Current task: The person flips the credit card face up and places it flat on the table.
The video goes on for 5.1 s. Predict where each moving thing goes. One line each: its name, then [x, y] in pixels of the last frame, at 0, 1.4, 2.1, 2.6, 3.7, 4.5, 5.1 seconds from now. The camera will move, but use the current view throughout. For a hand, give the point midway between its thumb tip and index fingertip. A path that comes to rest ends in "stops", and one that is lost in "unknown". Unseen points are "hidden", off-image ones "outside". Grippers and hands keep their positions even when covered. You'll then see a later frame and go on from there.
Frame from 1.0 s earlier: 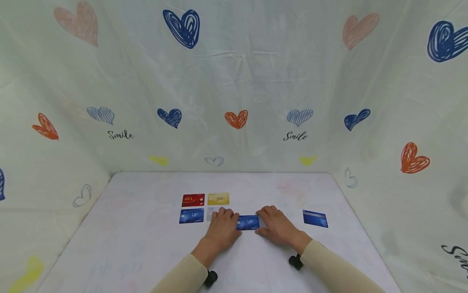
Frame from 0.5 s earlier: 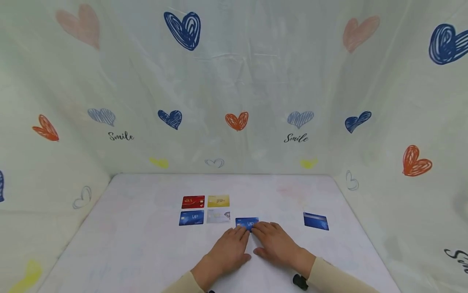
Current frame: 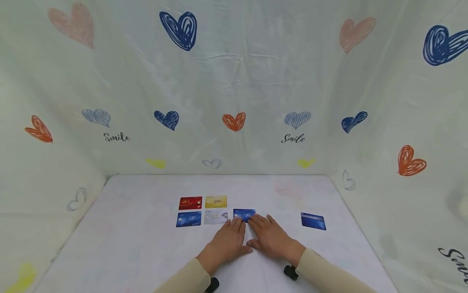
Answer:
blue VIP credit card: [244, 215] [241, 200] stops
blue VIP credit card: [314, 221] [314, 221] [314, 221] [312, 221] [278, 219] [251, 227] [231, 235]
right hand: [246, 235] [242, 217] [271, 226] [300, 232] [272, 232] [247, 243] [237, 248]

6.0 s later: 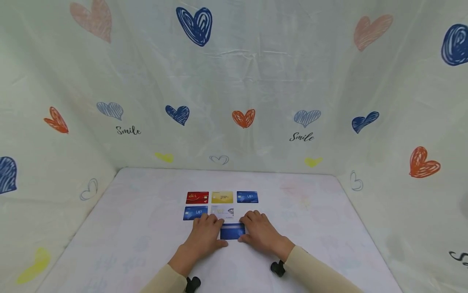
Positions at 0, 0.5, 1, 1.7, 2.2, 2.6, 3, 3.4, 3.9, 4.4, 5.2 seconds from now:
blue VIP credit card: [233, 231] [233, 231] [233, 232] [233, 226] [234, 221] [234, 220] [233, 219] [231, 221] [239, 223] [250, 223] [250, 223]
left hand: [223, 235] [223, 237] [222, 236] [225, 227] [228, 223] [231, 224] [231, 224] [227, 225] [232, 227] [237, 227] [239, 227]
right hand: [237, 233] [237, 234] [237, 234] [236, 231] [234, 228] [231, 226] [232, 227] [236, 223] [244, 227] [255, 227] [255, 226]

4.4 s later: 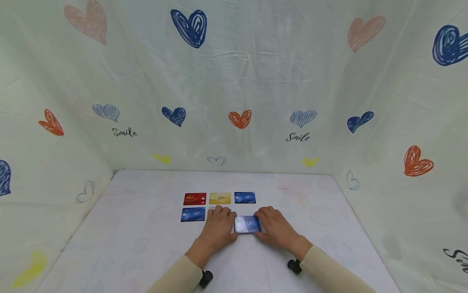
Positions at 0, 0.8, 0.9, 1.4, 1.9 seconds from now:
blue VIP credit card: [247, 224] [247, 223] [248, 224] [247, 221] [246, 213]
left hand: [234, 227] [237, 228] [239, 233] [248, 243] [248, 236]
right hand: [253, 227] [253, 226] [253, 229] [252, 237] [249, 229]

